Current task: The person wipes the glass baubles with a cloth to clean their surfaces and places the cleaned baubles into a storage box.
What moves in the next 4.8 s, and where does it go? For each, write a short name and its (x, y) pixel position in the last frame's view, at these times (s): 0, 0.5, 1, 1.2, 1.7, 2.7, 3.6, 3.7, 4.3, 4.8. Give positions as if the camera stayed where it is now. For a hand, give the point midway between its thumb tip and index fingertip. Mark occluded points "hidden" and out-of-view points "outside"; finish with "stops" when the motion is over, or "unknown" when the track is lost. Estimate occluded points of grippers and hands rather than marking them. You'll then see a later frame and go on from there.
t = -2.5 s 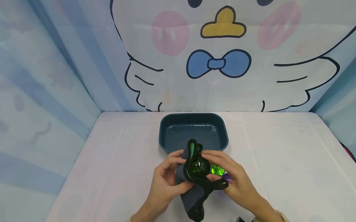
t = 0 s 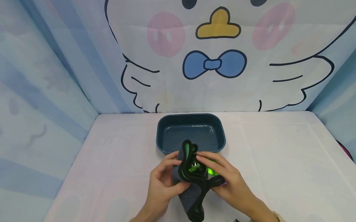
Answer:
grey and green cleaning cloth: (190, 184) (189, 184) (191, 186) (191, 185) (191, 185) (193, 186) (194, 186) (193, 187) (187, 190) (177, 190)
left hand: (187, 170) (187, 170) (188, 172) (188, 172) (189, 170) (190, 171) (190, 171) (189, 171) (182, 171) (174, 172)
right hand: (201, 168) (201, 166) (202, 166) (202, 167) (201, 170) (204, 170) (204, 168) (203, 170) (201, 172) (197, 160)

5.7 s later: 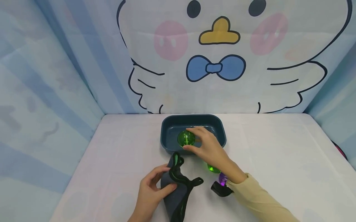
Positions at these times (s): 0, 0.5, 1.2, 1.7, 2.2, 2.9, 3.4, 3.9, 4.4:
green glass bauble: (186, 139) (183, 138) (182, 143) (181, 142) (175, 144) stops
right hand: (186, 139) (182, 137) (180, 140) (181, 138) (186, 137) (199, 147) (211, 156) (217, 163) (215, 163)

